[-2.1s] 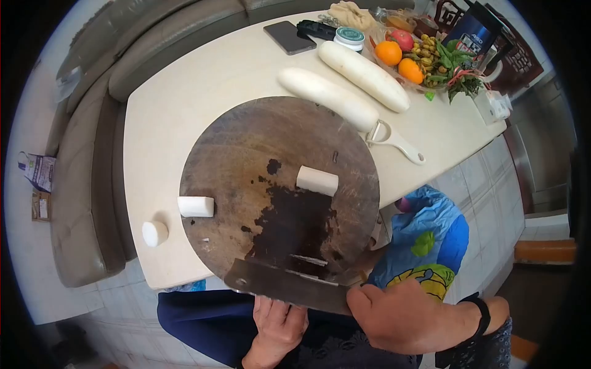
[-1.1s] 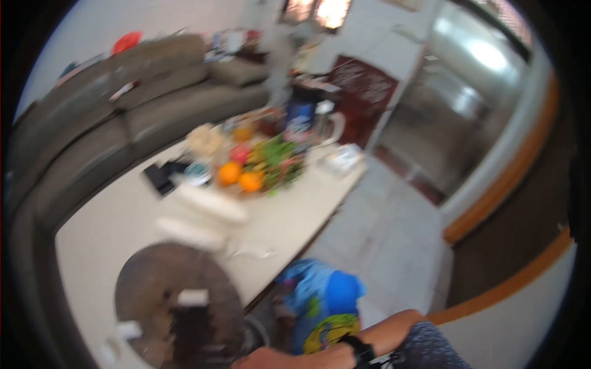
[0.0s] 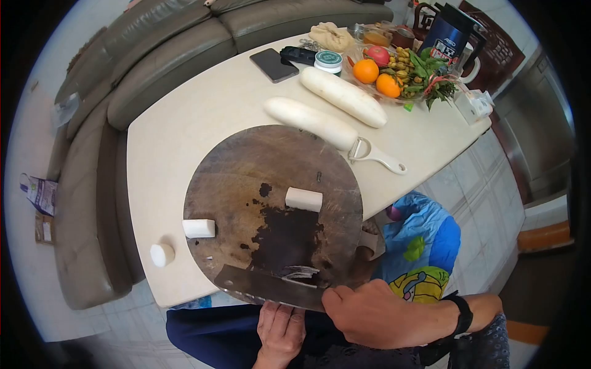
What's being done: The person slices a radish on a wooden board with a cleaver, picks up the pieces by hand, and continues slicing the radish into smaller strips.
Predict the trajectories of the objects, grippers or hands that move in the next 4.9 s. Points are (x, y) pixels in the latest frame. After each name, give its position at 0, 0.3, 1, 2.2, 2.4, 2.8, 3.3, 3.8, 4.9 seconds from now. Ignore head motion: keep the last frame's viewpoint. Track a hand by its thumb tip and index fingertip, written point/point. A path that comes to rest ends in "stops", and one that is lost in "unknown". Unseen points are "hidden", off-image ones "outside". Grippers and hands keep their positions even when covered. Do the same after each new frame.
steel cleaver: (275, 288) (283, 300) (283, 296) (328, 274) (344, 265) (333, 314) (352, 316) (376, 295) (390, 273)
peeled radish block: (304, 199) (304, 199) (304, 199) (304, 199) (304, 199) (304, 199) (304, 199) (304, 199) (282, 255)
bunch of thin radish strips: (300, 274) (300, 274) (300, 274) (300, 274) (300, 274) (290, 306) (294, 299) hidden hidden
left hand: (296, 311)/(302, 300) (296, 312)/(301, 300) (296, 310)/(301, 301) (267, 315)/(277, 300) (272, 315)/(282, 303) (274, 307)/(287, 299) (284, 302)/(289, 293) (284, 290)/(288, 282) (290, 264)/(283, 243)
right hand: (342, 320)/(340, 303) (355, 323)/(355, 311) (352, 323)/(349, 306) (363, 320)/(372, 326) (388, 300)/(398, 298) (388, 336)/(393, 331) (391, 343)/(396, 342) (405, 330)/(408, 334) (412, 308)/(414, 311)

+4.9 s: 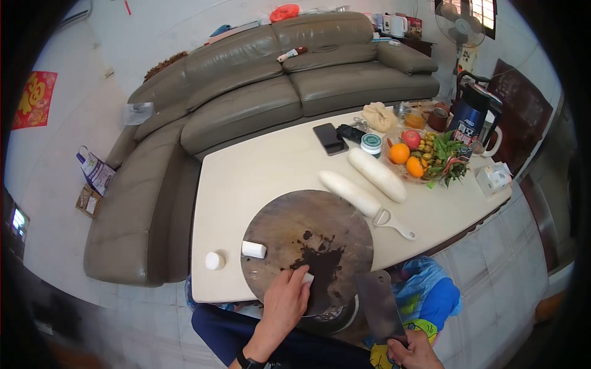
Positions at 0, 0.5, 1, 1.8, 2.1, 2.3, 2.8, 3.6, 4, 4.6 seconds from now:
steel cleaver: (380, 308) (337, 285) (315, 300) (315, 308) (310, 304) (302, 296) (293, 286) (305, 303) (302, 299) (293, 286)
peeled radish block: (307, 279) (315, 300) (316, 294) (308, 315) (310, 315) (310, 312) (310, 311) (310, 307) (308, 315) hidden
left hand: (311, 284)/(310, 268) (321, 315)/(312, 291) (313, 317)/(311, 309) (306, 334)/(302, 323) (307, 332)/(303, 320) (307, 328)/(306, 317) (310, 316)/(312, 306) (312, 334)/(313, 321) (307, 342)/(307, 331) (316, 327)/(312, 315)
right hand: (392, 338)/(394, 343) (362, 323)/(361, 309) (364, 328)/(358, 311) (365, 331)/(359, 307) (359, 326)/(358, 311) (349, 320)/(351, 313) (330, 311)/(330, 302) (353, 326)/(354, 316) (347, 322)/(349, 312) (330, 312)/(332, 306)

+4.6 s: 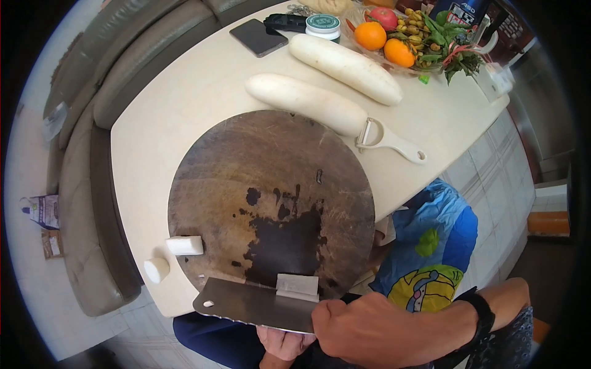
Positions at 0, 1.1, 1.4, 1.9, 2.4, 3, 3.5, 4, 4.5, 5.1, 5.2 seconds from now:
steel cleaver: (259, 306) (293, 254) (327, 269) (303, 323) (300, 327) (280, 318) (266, 285) (286, 322) (280, 322) (255, 291) (269, 284)
peeled radish block: hidden (297, 312) (291, 307) (294, 293) (296, 297) stops
pile of thin radish slices: (297, 286) (306, 274) (308, 270) (310, 264) stops
left hand: (315, 320)/(304, 310) (280, 293)/(267, 254) (278, 311)/(272, 309) (318, 320)/(311, 310) (315, 322)/(312, 313) (296, 326)/(287, 305) (310, 312)/(305, 310) (312, 321)/(301, 306) (315, 324)/(305, 312) (310, 311)/(307, 314) (310, 310)/(308, 313)
right hand: (333, 334)/(333, 322) (349, 305)/(360, 318) (382, 315)/(388, 308) (387, 338)/(371, 317) (390, 336)/(374, 311) (364, 332)/(364, 320) (339, 316)/(342, 304) (375, 332)/(372, 323) (368, 334)/(364, 324) (342, 322)/(340, 309) (351, 315)/(351, 301)

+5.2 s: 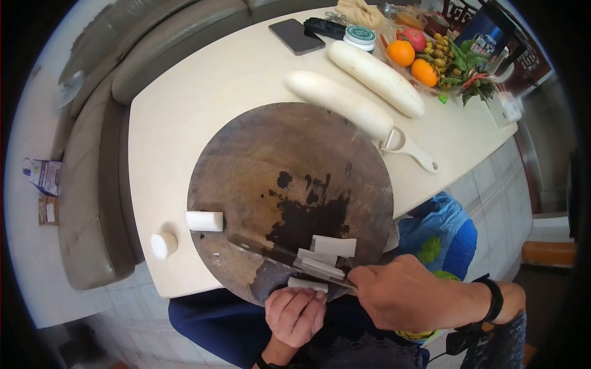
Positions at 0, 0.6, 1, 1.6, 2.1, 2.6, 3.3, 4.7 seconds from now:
steel cleaver: (291, 265) (301, 305) (294, 305) (299, 299) (312, 296) (318, 299) (320, 300) (303, 297)
left hand: (321, 298)/(321, 300) (319, 307)/(314, 297) (318, 316)/(315, 307) (318, 301)/(316, 297) (316, 301)/(317, 298) (319, 303)/(320, 303) (319, 303)/(318, 303) (315, 306)/(316, 305)
right hand: (367, 301)/(369, 286) (380, 327)/(377, 312) (375, 327)/(375, 310) (378, 323)/(377, 311) (394, 323)/(391, 307) (396, 319)/(387, 307) (393, 321)/(385, 308) (385, 323)/(383, 307)

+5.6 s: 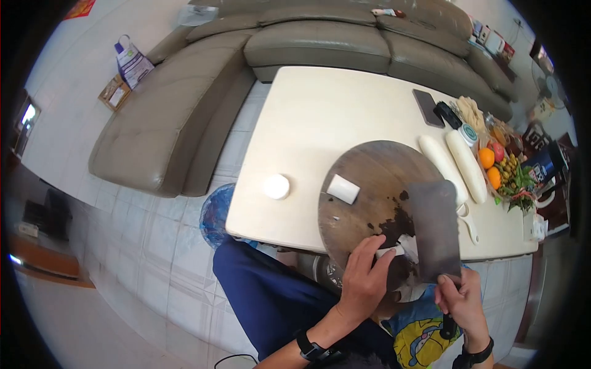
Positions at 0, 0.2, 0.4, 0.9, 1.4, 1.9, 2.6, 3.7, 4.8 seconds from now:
steel cleaver: (436, 232) (441, 238) (422, 253) (441, 251) (479, 285) (508, 297) (430, 296) (403, 277) (391, 252)
peeled radish block: (390, 252) (403, 231) stops
thin radish slice: hidden hidden hidden (388, 292) (329, 296) (327, 298) (369, 276) (385, 266) (391, 263)
left hand: (384, 260)/(390, 250) (388, 267)/(389, 248) (397, 258)/(419, 248) (390, 278)/(398, 268) (318, 285)/(324, 273) (327, 295)/(320, 275) (363, 285)/(374, 279) (379, 293)/(391, 281) (383, 288)/(390, 274)
right hand: (440, 279)/(438, 289) (441, 286)/(436, 288) (428, 302)/(422, 302) (437, 299)/(432, 303) (466, 332)/(459, 336) (492, 337)/(485, 342) (450, 339)/(450, 332) (442, 313)/(440, 287) (427, 291)/(431, 284)

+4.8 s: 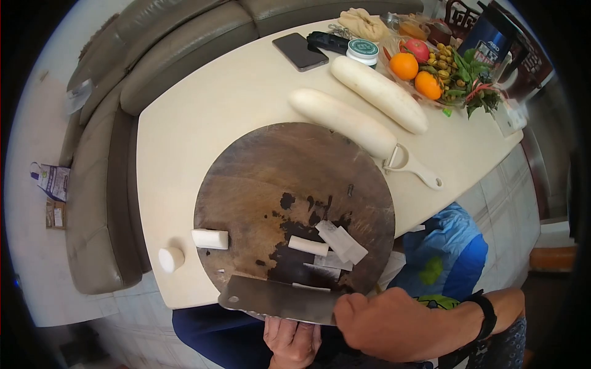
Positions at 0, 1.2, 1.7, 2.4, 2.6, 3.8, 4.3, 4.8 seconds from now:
steel cleaver: (281, 301) (272, 309) (291, 312) (294, 314) (289, 314) (288, 312) (273, 304) (292, 313)
right hand: (357, 326)/(359, 317) (350, 331)/(347, 320) (369, 337)/(366, 324) (370, 337)/(368, 326) (362, 335)/(362, 324) (368, 339)/(365, 325) (347, 332)/(347, 321) (372, 334)/(374, 324)

